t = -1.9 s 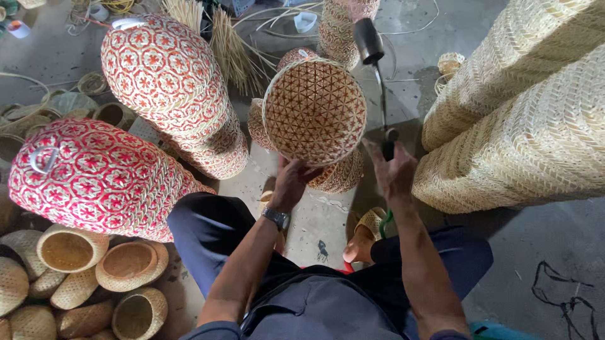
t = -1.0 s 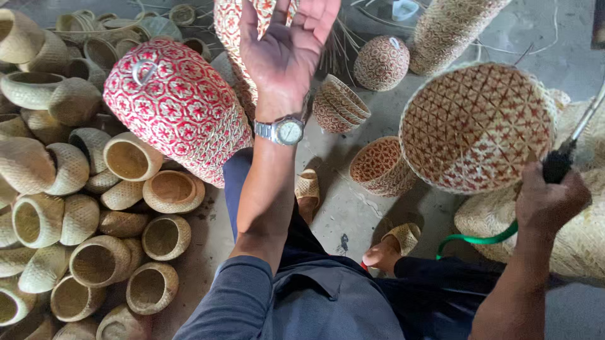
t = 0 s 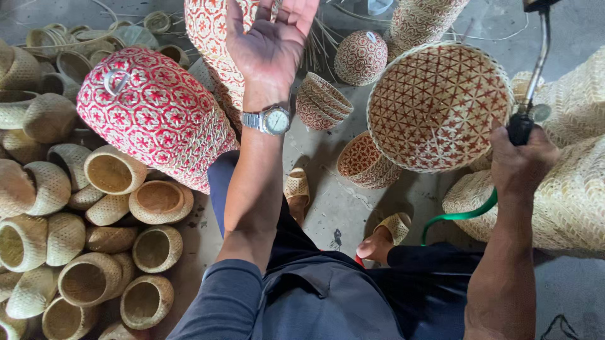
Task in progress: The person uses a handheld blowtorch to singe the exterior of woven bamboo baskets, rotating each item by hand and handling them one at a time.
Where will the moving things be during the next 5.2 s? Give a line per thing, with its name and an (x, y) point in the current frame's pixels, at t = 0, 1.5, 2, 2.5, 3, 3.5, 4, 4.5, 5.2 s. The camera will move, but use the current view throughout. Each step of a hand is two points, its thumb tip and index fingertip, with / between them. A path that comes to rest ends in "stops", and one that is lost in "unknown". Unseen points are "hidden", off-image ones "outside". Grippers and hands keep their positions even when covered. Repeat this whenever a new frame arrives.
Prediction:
red-patterned woven bamboo dome basket: (439, 107) (373, 82) (369, 68) (375, 83) (399, 136) (378, 109) (357, 70) (348, 56) (360, 67)
handheld blowtorch with green hose: (537, 71) (438, 104) (420, 121) (469, 81) (483, 74) (411, 117) (383, 140) (403, 139) (438, 116)
left hand: (230, 0)/outside (341, 109)/(340, 99) (342, 106)/(333, 91) (353, 127)/(349, 113) (344, 125)/(353, 120) (336, 130)/(347, 122) (329, 115)/(314, 88) (325, 107)/(302, 77) (329, 105)/(321, 82)
right hand: (502, 135)/(504, 139) (439, 152)/(443, 151) (427, 159)/(436, 162) (438, 136)/(444, 143) (464, 133)/(468, 142) (430, 162)/(434, 160) (408, 177)/(414, 171) (420, 182)/(425, 179) (448, 160)/(453, 158)

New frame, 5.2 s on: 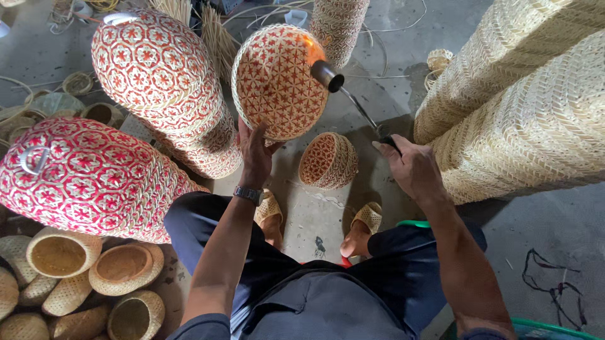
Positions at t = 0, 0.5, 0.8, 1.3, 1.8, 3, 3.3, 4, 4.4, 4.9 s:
red-patterned woven bamboo dome basket: (281, 82) (294, 91) (284, 91) (289, 107) (295, 112) (332, 172) (318, 132) (291, 91) (274, 85) (296, 103)
handheld blowtorch with green hose: (359, 109) (379, 111) (383, 114) (380, 107) (379, 107) (342, 98) (359, 116) (327, 136) (355, 141) (355, 108)
left hand: (262, 123)/(250, 104) (256, 114)/(258, 104) (247, 109)/(249, 98) (251, 104)/(247, 95) (260, 101)/(255, 93) (317, 135)/(314, 132) (279, 133)/(283, 127) (265, 125)/(251, 108) (255, 120)/(238, 105) (262, 126)/(257, 112)
right hand: (379, 145)/(384, 142) (400, 158)/(399, 155) (410, 155)/(411, 176) (411, 140)/(413, 163) (414, 144)/(416, 164) (361, 143)/(374, 132) (378, 158)/(378, 153) (347, 163)/(353, 157) (378, 172)/(382, 167) (369, 144)/(372, 140)

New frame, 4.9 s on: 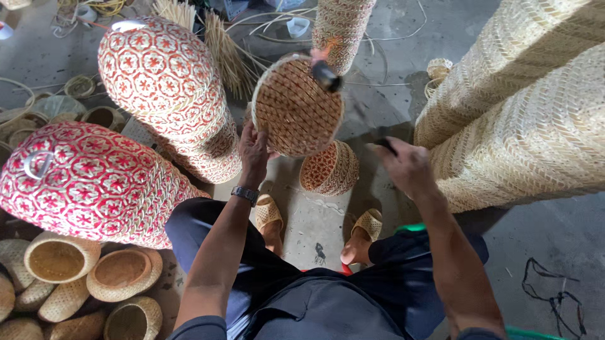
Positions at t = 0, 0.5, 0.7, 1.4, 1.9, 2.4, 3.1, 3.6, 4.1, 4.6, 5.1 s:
red-patterned woven bamboo dome basket: (298, 106) (330, 148) (336, 159) (283, 110) (273, 96) (273, 93) (272, 90) (270, 79) (297, 98) (178, 44) (146, 56)
handheld blowtorch with green hose: (357, 111) (378, 89) (375, 94) (381, 132) (386, 134) (382, 140) (392, 124) (369, 139) (376, 118) (406, 117) (393, 125)
left hand: (264, 128)/(259, 115) (281, 141)/(275, 127) (307, 159)/(292, 135) (244, 116)/(253, 120) (225, 113)/(240, 99) (232, 114)/(243, 100) (219, 113)/(235, 97) (239, 100)/(248, 82) (257, 117)/(266, 117) (129, 82)/(133, 57) (111, 76)/(76, 79)
right hand: (371, 148)/(375, 143) (375, 142)/(390, 142) (379, 146)/(390, 147) (417, 165)/(423, 181) (419, 168)/(418, 177) (411, 171)/(413, 183) (422, 160)/(420, 172) (401, 174)/(403, 184) (414, 157)/(411, 162) (429, 159)/(432, 175) (416, 164)/(418, 174)

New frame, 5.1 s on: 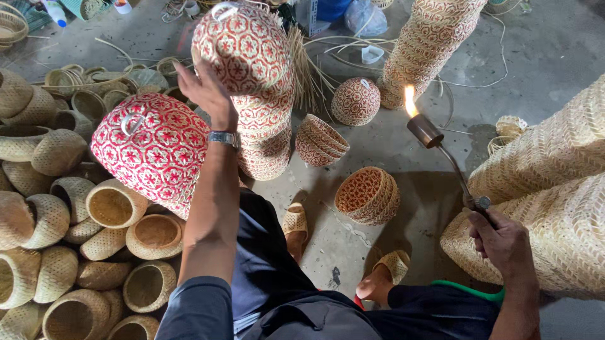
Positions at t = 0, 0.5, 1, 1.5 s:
red-patterned woven bamboo dome basket: (242, 51) (252, 47) (255, 70) (229, 69)
handheld blowtorch with green hose: (455, 167) (458, 167) (455, 163) (467, 156)
left hand: (209, 61)/(179, 58) (239, 27)/outside (232, 34)/(224, 20) (311, 132)/(305, 119)
right hand: (470, 214)/(469, 224) (475, 215)/(473, 223) (468, 205)/(466, 219) (465, 191)/(462, 204)

